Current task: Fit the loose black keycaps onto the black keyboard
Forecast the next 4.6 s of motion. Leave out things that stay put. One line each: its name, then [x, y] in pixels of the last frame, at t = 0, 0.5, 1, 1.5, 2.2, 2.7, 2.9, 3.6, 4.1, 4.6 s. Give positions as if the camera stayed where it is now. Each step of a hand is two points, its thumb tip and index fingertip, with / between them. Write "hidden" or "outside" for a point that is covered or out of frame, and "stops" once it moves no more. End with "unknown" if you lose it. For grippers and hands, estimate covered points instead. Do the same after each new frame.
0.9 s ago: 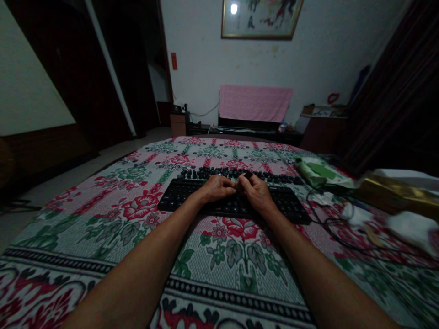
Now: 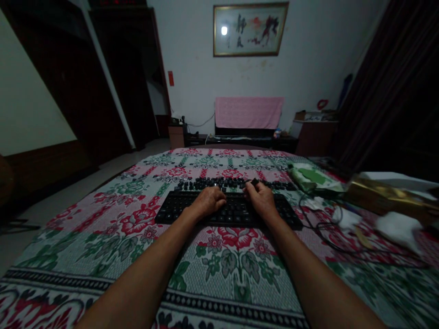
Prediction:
black-handled keycap puller: [254, 183] [253, 183] [253, 184] [251, 183] [253, 189] [239, 191] [237, 193] [243, 187] [242, 192] [250, 186]
left hand: [225, 200]/[226, 201] [224, 194]/[226, 194] [229, 188]/[230, 189] [223, 190]/[226, 191] [226, 204]/[227, 203] [227, 204]/[227, 203] [227, 204]/[227, 204] [227, 204]/[227, 204] [233, 209]/[234, 204] [230, 206]/[231, 203]
right hand: [247, 182]/[245, 188] [246, 183]/[245, 190] [247, 183]/[245, 190] [247, 183]/[245, 190] [247, 190]/[245, 195] [234, 196]/[233, 200] [233, 198]/[232, 201] [237, 193]/[235, 197] [236, 195]/[234, 200] [242, 188]/[241, 192]

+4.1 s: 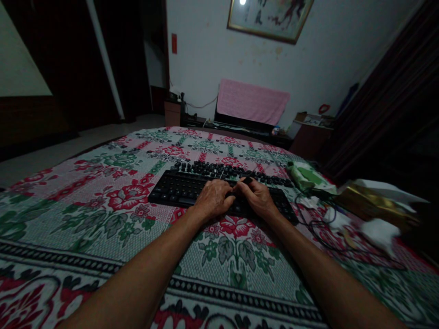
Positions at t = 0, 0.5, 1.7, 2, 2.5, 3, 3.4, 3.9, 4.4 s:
black-handled keycap puller: [246, 181] [255, 176] [266, 175] [265, 174] [252, 178] [247, 182] [244, 184] [255, 176] [254, 178]
left hand: [233, 198]/[234, 193] [230, 194]/[230, 191] [234, 176]/[237, 173] [228, 172]/[231, 173] [227, 182]/[229, 180] [227, 182]/[230, 180] [227, 182]/[229, 180] [228, 182]/[235, 178] [238, 190]/[242, 190]
right hand: [240, 184]/[236, 188] [247, 178]/[244, 181] [257, 172]/[254, 179] [257, 171]/[254, 178] [247, 182]/[244, 186] [242, 186]/[239, 190] [239, 189]/[236, 192] [249, 179]/[246, 183] [248, 181]/[244, 185]

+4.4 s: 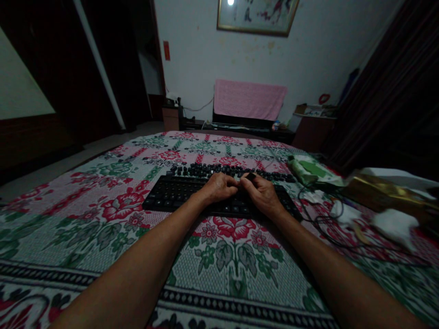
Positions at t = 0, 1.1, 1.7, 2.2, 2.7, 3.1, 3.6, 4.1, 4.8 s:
black-handled keycap puller: [250, 176] [260, 173] [260, 173] [263, 172] [279, 167] [283, 170] [280, 170] [271, 171] [272, 181]
black keyboard: [222, 196] [222, 196] [222, 196] [222, 196] [222, 196] [223, 198] [217, 198] [212, 198] [209, 197]
left hand: [235, 189]/[240, 189] [234, 173]/[235, 170] [235, 177]/[237, 176] [234, 176]/[236, 177] [238, 189]/[240, 186] [236, 191]/[240, 186] [231, 191]/[236, 184] [225, 190]/[230, 184] [248, 197]/[247, 195]
right hand: [244, 180]/[240, 184] [253, 174]/[251, 180] [253, 173]/[251, 180] [255, 172]/[252, 180] [271, 165]/[267, 173] [274, 168]/[271, 176] [269, 169]/[268, 177] [263, 169]/[260, 178] [267, 186]/[264, 192]

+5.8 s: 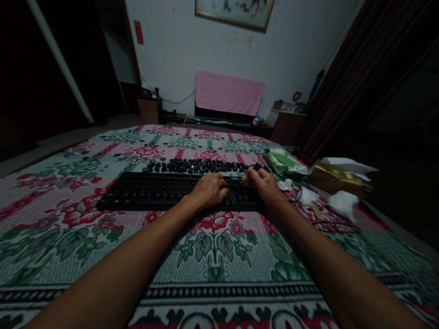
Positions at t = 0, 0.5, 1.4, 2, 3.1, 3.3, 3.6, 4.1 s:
black-handled keycap puller: [255, 167] [262, 165] [245, 181] [246, 172] [243, 154] [256, 156] [250, 164] [253, 169]
left hand: [227, 190]/[227, 188] [224, 188]/[226, 184] [225, 188]/[226, 189] [203, 174]/[206, 174] [204, 175]/[206, 176] [205, 175]/[206, 176] [206, 175]/[206, 176] [232, 192]/[229, 181]
right hand: [247, 173]/[244, 179] [255, 165]/[250, 170] [239, 185]/[240, 184] [237, 177]/[239, 177] [237, 155]/[236, 161] [254, 154]/[248, 158] [245, 168]/[242, 169] [247, 175]/[245, 173]

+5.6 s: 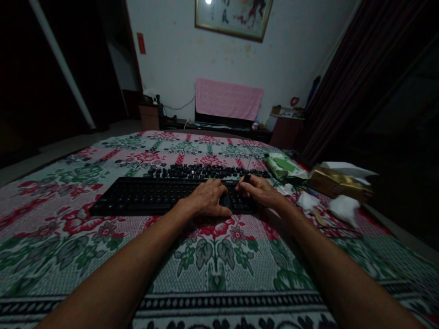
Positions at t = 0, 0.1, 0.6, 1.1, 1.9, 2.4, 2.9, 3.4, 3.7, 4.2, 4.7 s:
black-handled keycap puller: [246, 179] [246, 178] [245, 178] [241, 182] [245, 178] [243, 181] [244, 182] [241, 186] [240, 187] [242, 171] [231, 170]
left hand: [231, 214]/[226, 196] [231, 214]/[226, 196] [231, 213]/[226, 196] [231, 214]/[226, 195] [231, 195]/[233, 188] [228, 194]/[224, 195] [229, 190]/[227, 186] [230, 196]/[226, 193] [230, 196]/[227, 195] [226, 194]/[224, 193] [226, 193]/[223, 193]
right hand: [240, 184]/[239, 185] [241, 183]/[241, 185] [238, 182]/[239, 187] [236, 186]/[236, 189] [239, 178]/[235, 182] [236, 180]/[235, 184] [237, 184]/[236, 184] [230, 193]/[231, 193] [232, 194]/[232, 195] [235, 175]/[236, 175] [228, 175]/[231, 176]

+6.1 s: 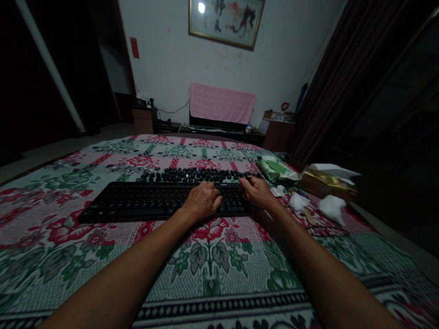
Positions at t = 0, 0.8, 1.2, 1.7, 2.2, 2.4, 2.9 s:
black-handled keycap puller: [247, 180] [246, 183] [248, 180] [236, 182] [229, 186] stops
right hand: [240, 179]/[242, 188] [240, 180]/[240, 189] [245, 176]/[242, 186] [230, 179]/[227, 188] [233, 178]/[228, 187] [232, 180]/[227, 187] [229, 183]/[226, 190]

